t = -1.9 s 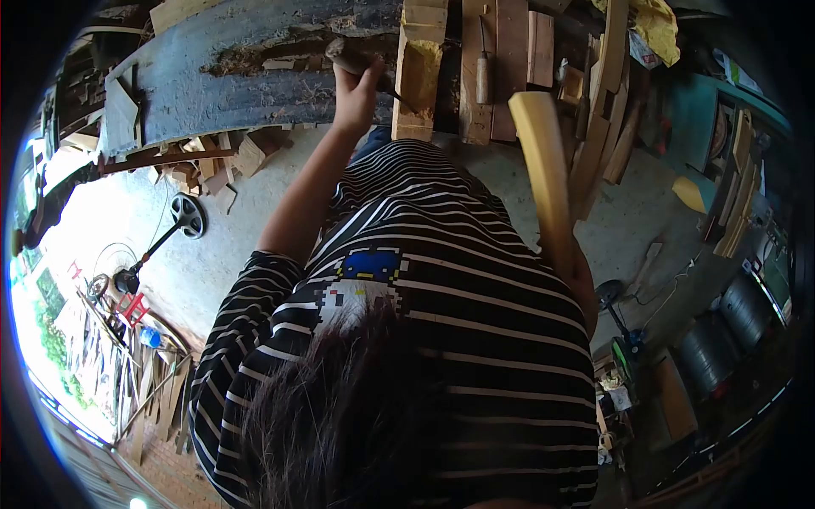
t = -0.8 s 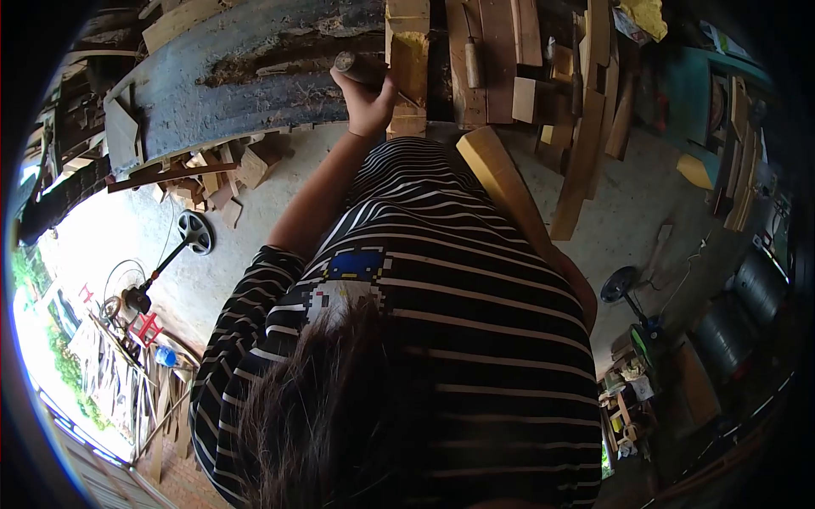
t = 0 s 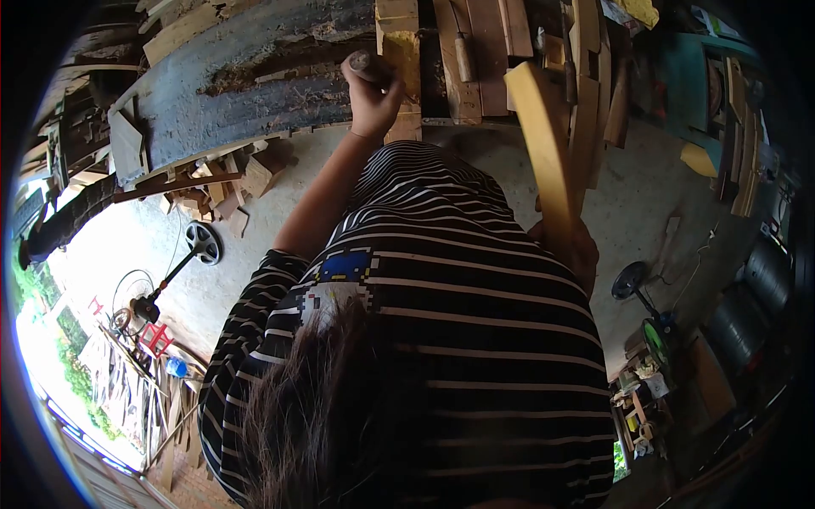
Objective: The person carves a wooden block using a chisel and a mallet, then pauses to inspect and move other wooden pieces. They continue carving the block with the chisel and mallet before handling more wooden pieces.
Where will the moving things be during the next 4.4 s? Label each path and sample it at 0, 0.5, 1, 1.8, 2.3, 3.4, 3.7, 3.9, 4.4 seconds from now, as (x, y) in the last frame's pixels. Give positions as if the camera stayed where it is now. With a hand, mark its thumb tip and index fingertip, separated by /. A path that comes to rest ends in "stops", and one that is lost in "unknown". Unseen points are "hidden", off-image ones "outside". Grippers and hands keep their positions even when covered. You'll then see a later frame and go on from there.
wooden-handled chisel: (372, 70) (372, 87) (427, 122) (428, 150) (417, 140) (416, 142) (411, 134) (414, 128) (410, 141)
wooden club mallet: (545, 146) (535, 158) (558, 145) (390, 221) (398, 170) (376, 184) (362, 193) (392, 145) (354, 191)
left hand: (397, 72)/(369, 58) (399, 94)/(392, 79) (445, 127)/(441, 112) (444, 144)/(439, 139) (428, 139)/(422, 131) (433, 136)/(433, 128) (431, 131)/(429, 126) (428, 126)/(427, 123) (423, 128)/(427, 128)
right hand: (559, 246)/(534, 204) (574, 246)/(545, 205) (532, 221)/(552, 191) (468, 212)/(468, 180) (461, 196)/(460, 169) (451, 197)/(453, 166) (450, 197)/(453, 168) (452, 191)/(457, 161) (445, 188)/(449, 156)

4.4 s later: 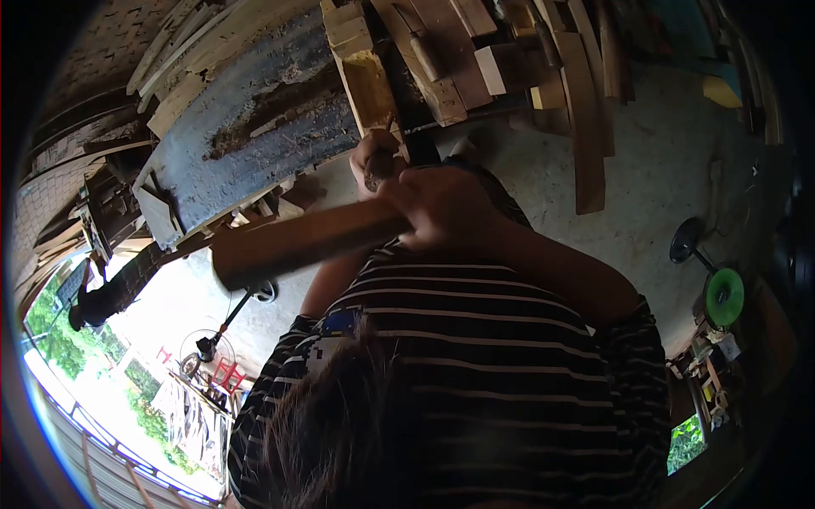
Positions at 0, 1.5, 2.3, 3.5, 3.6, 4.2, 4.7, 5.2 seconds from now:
wooden-handled chisel: (379, 165) (388, 173) (391, 170) (413, 180) (410, 191) (400, 172) (398, 169) (380, 211)
wooden club mallet: (316, 238) (334, 247) (336, 263) (368, 212) (359, 240) (366, 209) (358, 208) (398, 190)
left hand: (390, 147)/(393, 147) (404, 164)/(395, 155) (403, 157)/(397, 154) (420, 179)/(416, 170) (421, 183)/(417, 172) (407, 163)/(405, 156) (408, 163)/(401, 153) (391, 178)/(386, 176)
right hand: (412, 209)/(401, 176) (394, 257)/(405, 199) (391, 273)/(397, 215) (414, 241)/(431, 202) (409, 263)/(423, 216) (409, 236)/(421, 194) (406, 243)/(425, 199) (439, 250)/(464, 202)

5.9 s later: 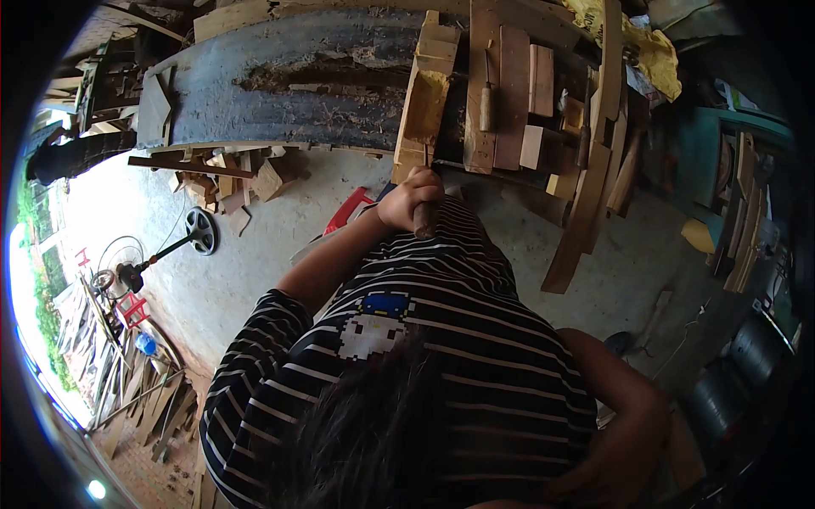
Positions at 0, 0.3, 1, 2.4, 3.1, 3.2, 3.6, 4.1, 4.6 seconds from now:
wooden-handled chisel: (424, 211) (422, 212) (424, 210) (396, 116) (383, 114) (380, 113) (376, 109) (534, 102) (596, 178)
wooden club mallet: hidden hidden hidden outside (587, 229) (587, 224) (587, 218) (588, 230) (566, 303)
long notched wooden block: (425, 102) (425, 102) (425, 102) (426, 104) (415, 100) (413, 100) (418, 107) (566, 108) (609, 178)
left hand: (433, 213)/(439, 198) (436, 215)/(441, 201) (437, 209)/(442, 198) (411, 130)/(393, 123) (395, 126)/(384, 112) (390, 131)/(379, 125) (393, 123)/(391, 120) (555, 114)/(545, 111) (602, 198)/(588, 192)
right hand: outside/(598, 499) (594, 496)/(585, 496) (585, 508)/(580, 491) (614, 505)/(598, 498) (561, 237)/(568, 240) (562, 237)/(573, 242) (562, 229)/(571, 240) (558, 247)/(569, 251) (540, 316)/(546, 324)

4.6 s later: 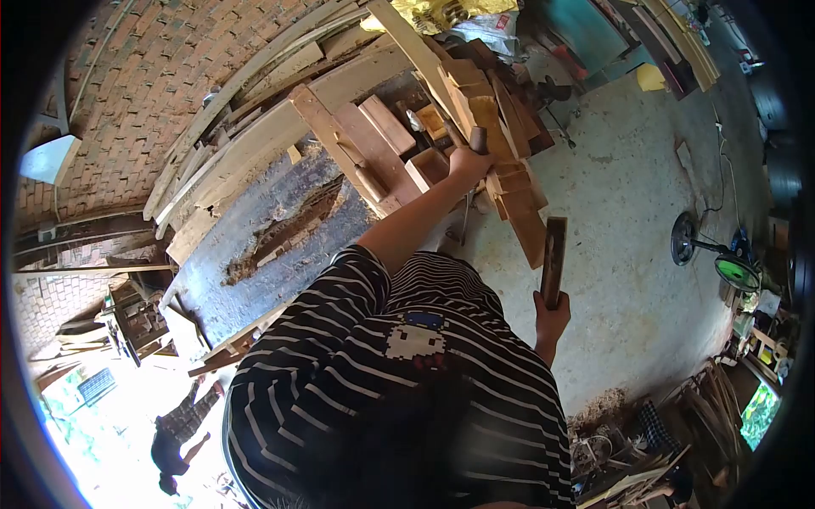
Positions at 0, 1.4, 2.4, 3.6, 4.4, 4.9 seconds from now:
wooden-handled chisel: (476, 150) (418, 99) (322, 207) (276, 182) (308, 141) (319, 141)
wooden club mallet: (553, 263) (528, 278) (508, 265) (447, 269) (359, 146) (361, 144)
small hollowed yellow wooden block: (433, 122) (431, 126) (346, 200) (287, 169) stops
left hand: (495, 160)/(483, 167) (421, 114)/(415, 96) (334, 206)/(326, 207) (285, 179)/(277, 184) (315, 139)/(308, 128) (328, 136)/(322, 125)
right hand: (536, 293)/(551, 294) (506, 302)/(520, 308) (505, 297)/(520, 292) (449, 309)/(459, 302) (359, 194)/(374, 168) (363, 197)/(377, 172)

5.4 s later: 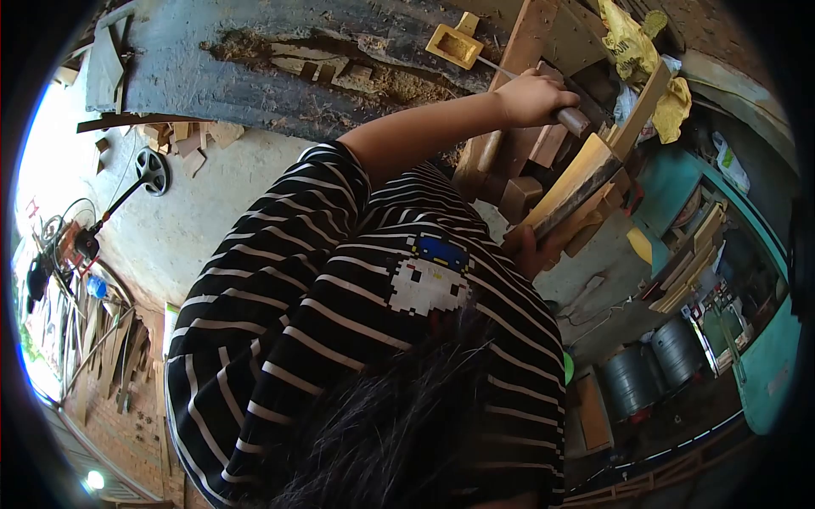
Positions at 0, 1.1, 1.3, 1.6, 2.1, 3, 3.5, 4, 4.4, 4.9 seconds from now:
wooden-handled chisel: (548, 103) (548, 92) (547, 91) (542, 83) (545, 90) (550, 86) (542, 83) (550, 91) stops
wooden club mallet: (572, 192) (586, 193) (650, 233) (596, 142) (614, 144) (625, 183) (601, 139) (637, 161) stops
left hand: (559, 121)/(572, 107) (561, 109)/(572, 92) (561, 107)/(571, 91) (554, 93)/(562, 77) (558, 104)/(567, 87) (564, 99)/(571, 83) (555, 96)/(561, 80) (564, 104)/(571, 86) (563, 107)/(568, 91) (560, 108)/(567, 93)
right hand: (527, 225)/(546, 213) (540, 230)/(554, 216) (601, 237)/(609, 210) (558, 173)/(575, 170) (559, 183)/(577, 175) (572, 219)/(590, 206) (551, 176)/(567, 168) (591, 191)/(600, 178) (589, 186)/(601, 172) (594, 183)/(602, 170)

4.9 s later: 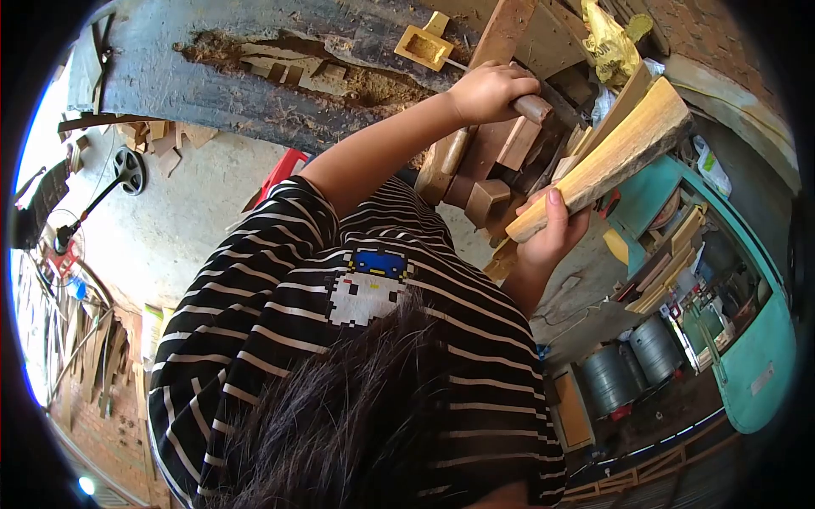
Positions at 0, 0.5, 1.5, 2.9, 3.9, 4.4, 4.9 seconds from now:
wooden club mallet: (604, 159) (608, 149) (609, 159) (618, 153) (615, 140) (602, 138) (601, 136)
left hand: (526, 109)/(533, 94) (527, 111)/(532, 95) (526, 116)/(536, 101) (522, 99)/(522, 79) (524, 107)/(527, 89) (515, 106)/(518, 90) (517, 111)/(520, 94)
right hand: (555, 189)/(566, 175) (560, 182)/(569, 168) (561, 190)/(567, 178) (537, 164)/(555, 153) (579, 176)/(583, 166) (567, 174)/(573, 163) (565, 175)/(571, 165)

